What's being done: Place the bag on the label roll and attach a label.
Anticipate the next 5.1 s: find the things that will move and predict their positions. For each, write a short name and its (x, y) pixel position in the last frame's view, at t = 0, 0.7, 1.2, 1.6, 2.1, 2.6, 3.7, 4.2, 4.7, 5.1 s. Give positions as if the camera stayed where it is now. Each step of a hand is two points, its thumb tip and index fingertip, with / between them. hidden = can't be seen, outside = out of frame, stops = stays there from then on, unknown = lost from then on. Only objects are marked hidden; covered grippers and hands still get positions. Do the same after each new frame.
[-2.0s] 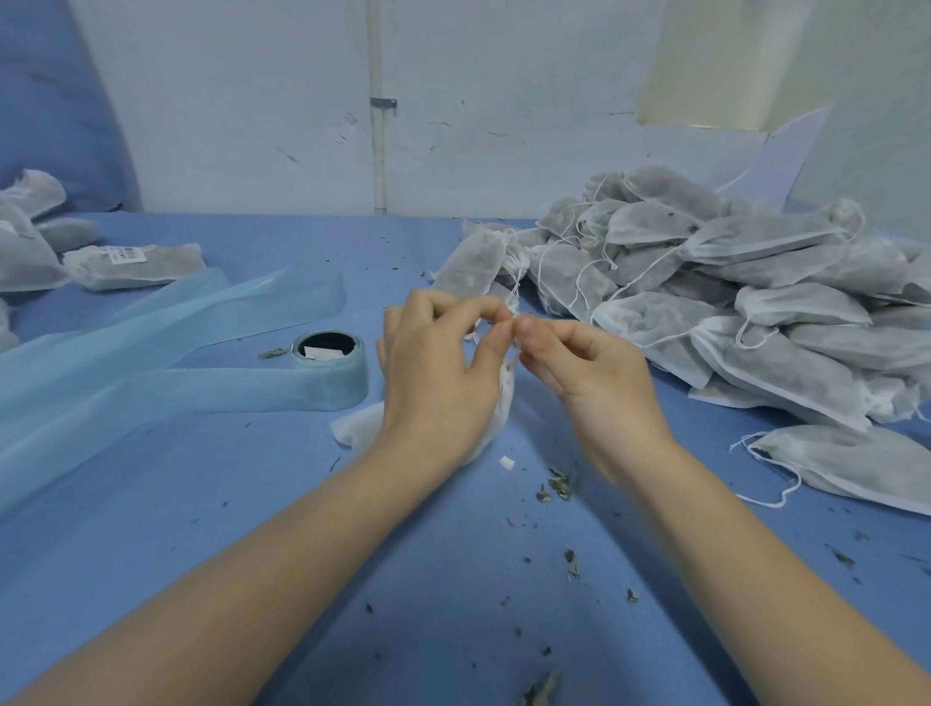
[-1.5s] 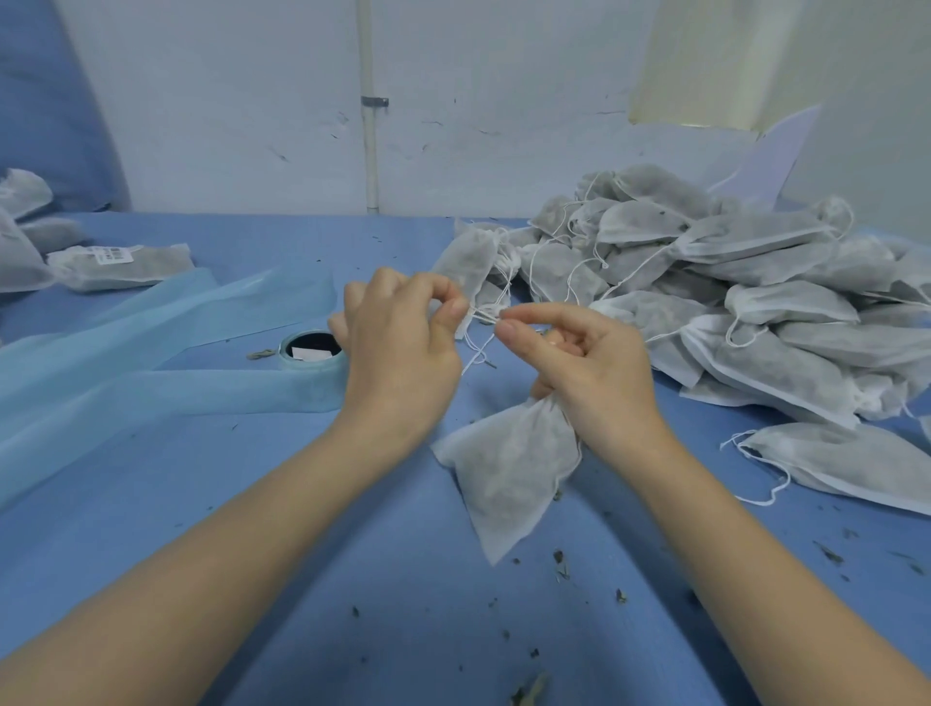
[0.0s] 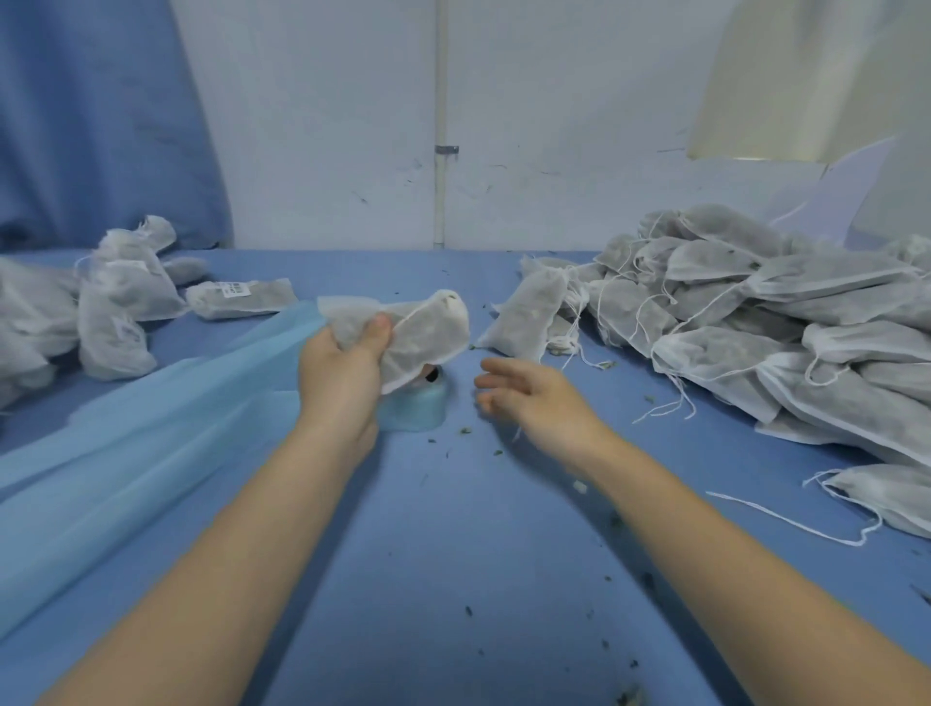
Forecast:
white drawstring herb bag: (407, 335) (392, 339) (394, 339) (391, 340) (403, 341) (406, 322) (514, 363) (477, 324) (175, 318) (175, 318)
white barcode label: hidden hidden (431, 403) (434, 403) (423, 427) (445, 399) (538, 366) (489, 315) hidden hidden
left hand: (388, 316)/(397, 318) (375, 306)/(363, 322) (369, 310)/(356, 326) (363, 311)/(354, 325) (379, 312)/(363, 330) (396, 296)/(376, 316) (540, 387)/(522, 350) (457, 300)/(436, 315) (457, 314)/(490, 324) (544, 352)/(553, 331)
right hand: (491, 394)/(483, 366) (371, 403)/(427, 374) (431, 404)/(431, 374) (437, 397)/(444, 397) (426, 446)/(419, 426) (436, 403)/(459, 402) (534, 322)/(535, 329) (500, 329)/(558, 325) (432, 285)/(405, 277) (617, 339)/(598, 337)

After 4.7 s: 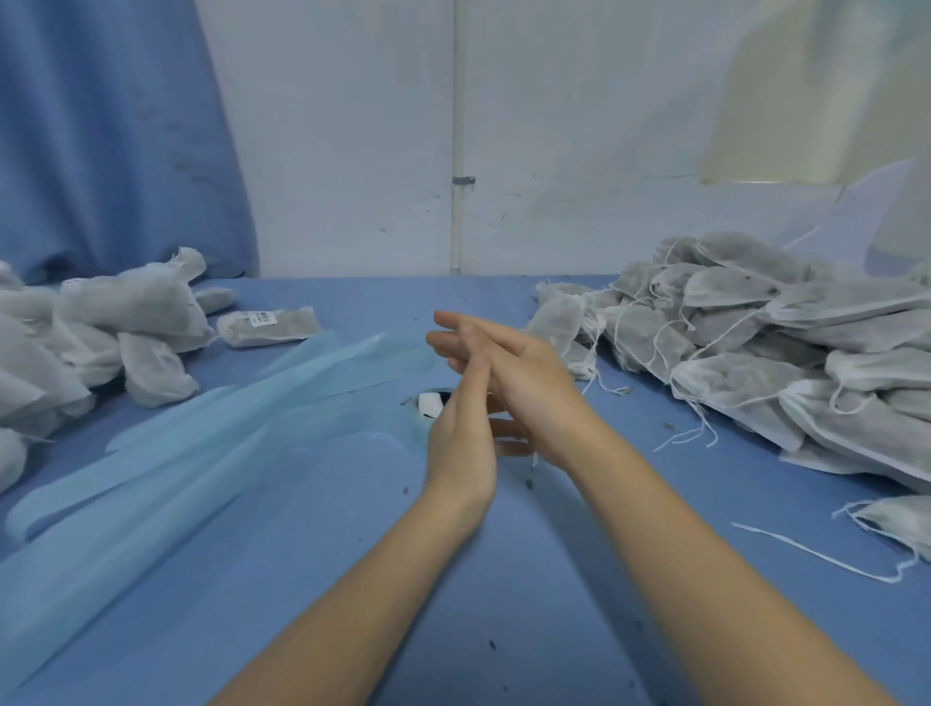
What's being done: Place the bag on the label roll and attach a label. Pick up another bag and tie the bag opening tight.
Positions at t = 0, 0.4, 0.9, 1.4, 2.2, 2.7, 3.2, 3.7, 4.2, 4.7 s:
white drawstring herb bag: (556, 320) (556, 320) (571, 333) (610, 380) (609, 409) (554, 517) (521, 496) (511, 501) (504, 492) (511, 497)
left hand: (481, 347)/(512, 355) (564, 380)/(572, 359) (556, 370)/(514, 339) (597, 428)/(556, 399) (613, 402)/(616, 373) (604, 393)/(610, 409) (602, 385)/(611, 401) (578, 380)/(599, 394) (593, 393)/(596, 409) (576, 386)/(587, 405)
right hand: (456, 319)/(431, 312) (638, 368)/(619, 367) (651, 372)/(634, 367) (657, 377)/(662, 329) (641, 385)/(633, 393) (656, 376)/(673, 406) (616, 408)/(580, 352) (598, 413)/(607, 393) (602, 395)/(604, 415) (601, 410)/(604, 413)

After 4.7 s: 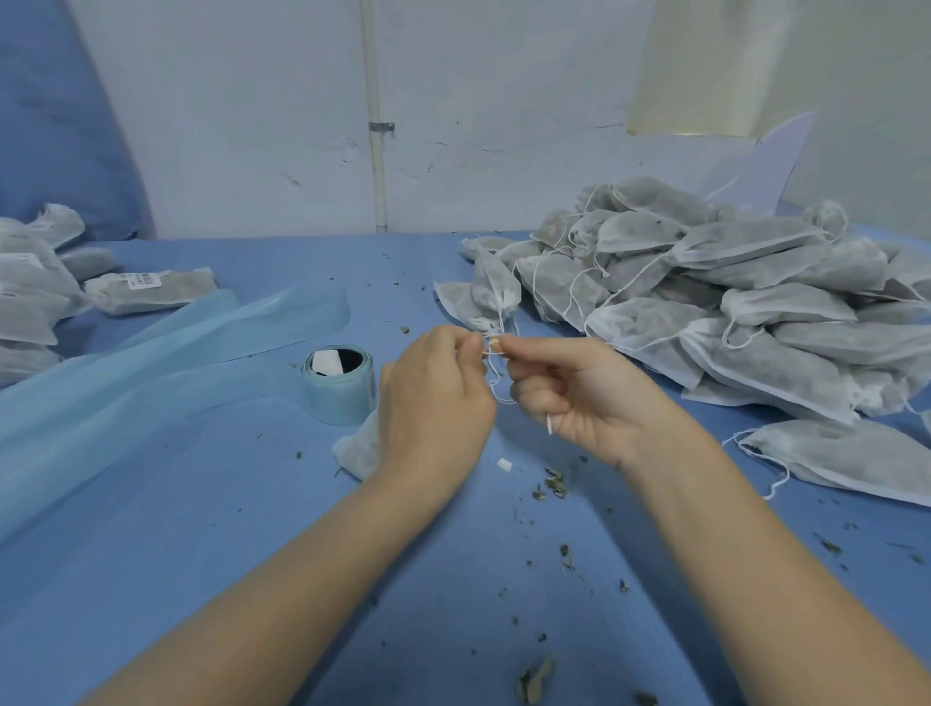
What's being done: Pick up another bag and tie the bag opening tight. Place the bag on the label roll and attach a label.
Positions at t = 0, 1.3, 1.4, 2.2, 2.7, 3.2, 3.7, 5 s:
white drawstring herb bag: (367, 445) (372, 441) (371, 441) (520, 437) (508, 382) (476, 385) (322, 303) (332, 329)
left hand: (467, 330)/(481, 350) (465, 321)/(469, 322) (462, 320)/(467, 321) (489, 318)/(459, 322) (499, 359)/(510, 373) (487, 346)/(490, 362) (285, 279)/(299, 290) (297, 292)/(291, 319)
right hand: (491, 353)/(491, 355) (489, 332)/(495, 332) (485, 330)/(498, 336) (535, 300)/(541, 302) (527, 316)/(528, 314) (485, 365)/(489, 363) (407, 370)/(405, 341) (368, 385)/(376, 376)

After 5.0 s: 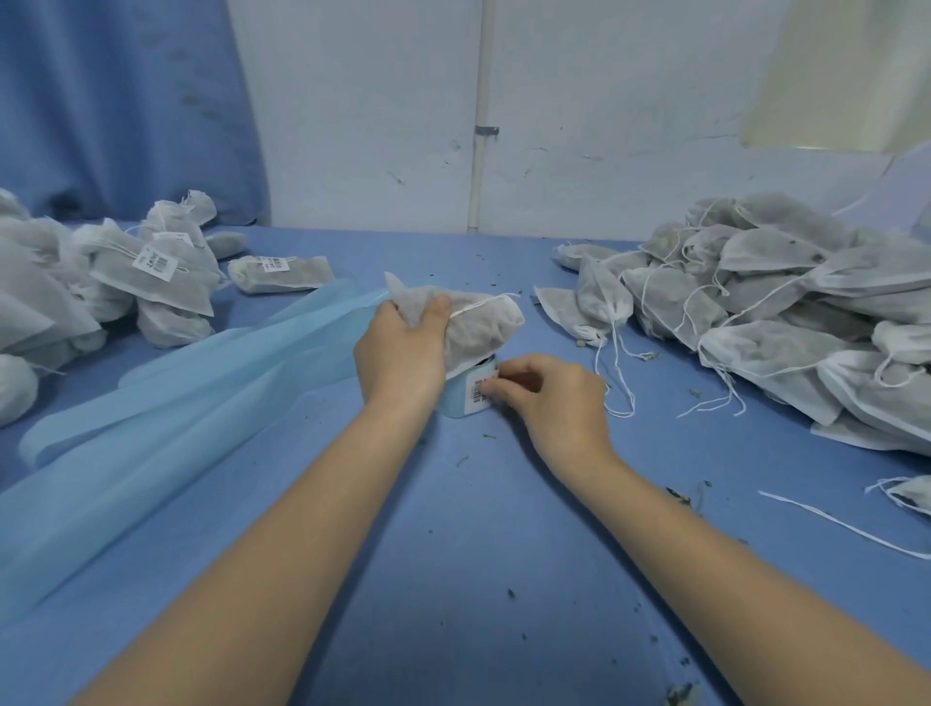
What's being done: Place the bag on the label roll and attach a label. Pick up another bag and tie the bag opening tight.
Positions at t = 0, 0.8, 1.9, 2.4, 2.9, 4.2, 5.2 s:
white drawstring herb bag: (460, 325) (468, 313) (587, 358) (550, 314) hidden (297, 253) (297, 253)
white drawstring herb bag: (602, 293) (602, 293) (602, 293) (602, 293) (602, 293) (634, 334) (652, 380)
white barcode label: (480, 389) (473, 418) (603, 370) (558, 297) hidden (266, 233) hidden
left hand: (434, 287)/(423, 312) (448, 280)/(430, 315) (593, 401)/(580, 347) (547, 299)/(545, 302) (431, 242)/(439, 254) (703, 360)/(696, 377) (717, 378)/(710, 353)
right hand: (484, 382)/(491, 375) (465, 423)/(486, 414) (578, 317)/(591, 328) (556, 329)/(609, 301) (399, 243)/(376, 258) (675, 346)/(674, 373) (725, 334)/(724, 326)

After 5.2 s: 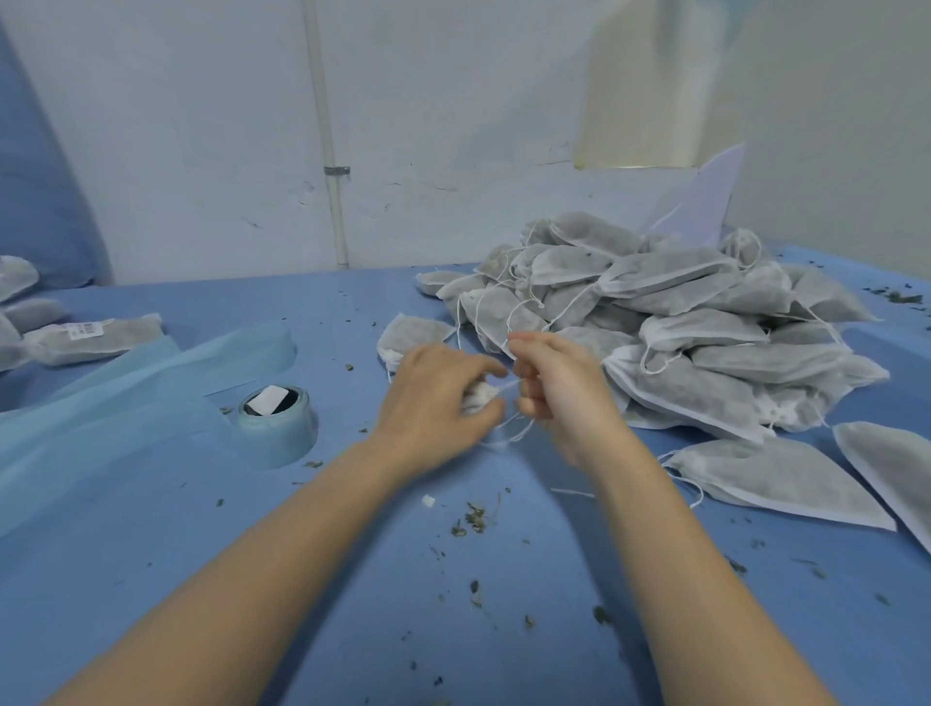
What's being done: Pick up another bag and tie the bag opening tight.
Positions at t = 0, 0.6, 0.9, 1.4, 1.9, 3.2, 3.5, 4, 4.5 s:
white drawstring herb bag: (477, 396) (427, 398) (442, 365) (401, 386) (399, 386) (407, 375) hidden hidden hidden
left hand: (504, 390)/(502, 367) (473, 369)/(485, 345) (486, 342)/(480, 342) (430, 362)/(427, 369) (430, 354)/(438, 367) (441, 346)/(445, 363) (423, 334)/(430, 366) (414, 338)/(421, 362) (413, 348)/(426, 338)
right hand: (509, 347)/(507, 341) (494, 395)/(491, 389) (495, 354)/(472, 322) (458, 375)/(449, 327) (435, 423)/(425, 366) (443, 363)/(440, 368) (447, 345)/(424, 363) (440, 356)/(425, 360) (446, 343)/(431, 356)

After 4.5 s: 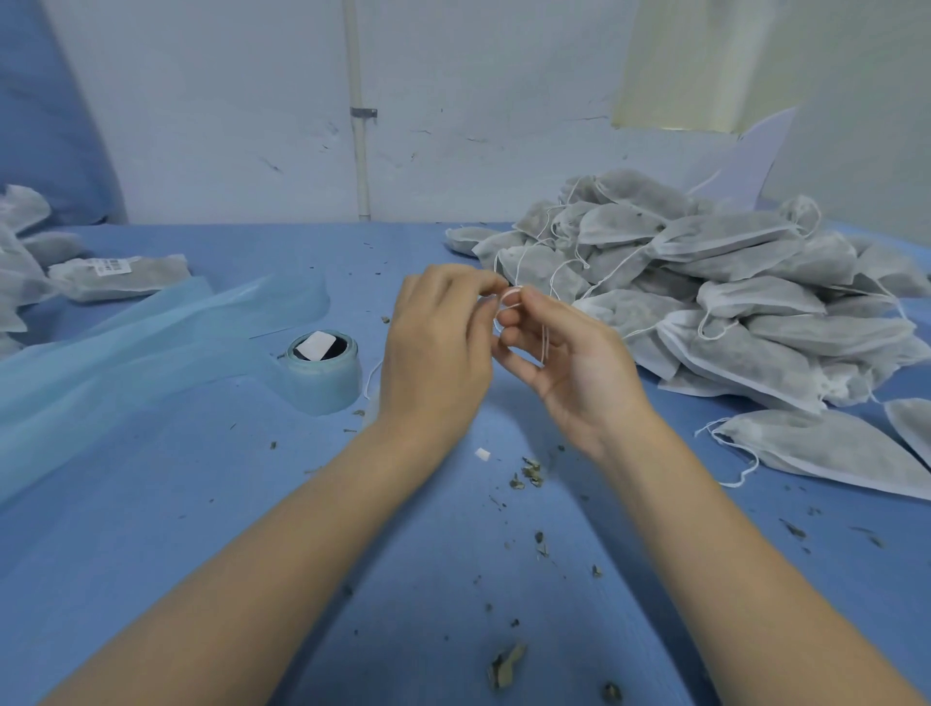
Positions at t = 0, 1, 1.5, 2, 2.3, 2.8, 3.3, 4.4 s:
white drawstring herb bag: hidden (470, 403) (490, 427) (486, 433) (507, 436) (503, 437) (531, 441) (491, 353)
left hand: (480, 297)/(493, 287) (475, 279)/(486, 280) (510, 283)/(516, 293) (444, 288)/(444, 310) (494, 281)/(493, 308) (492, 295)/(494, 309) (473, 292)/(472, 303) (465, 300)/(497, 331)
right hand: (515, 293)/(503, 305) (523, 281)/(522, 310) (521, 278)/(516, 307) (519, 285)/(522, 322) (534, 286)/(538, 322) (522, 285)/(531, 328) (519, 310)/(520, 335) (508, 321)/(508, 323)

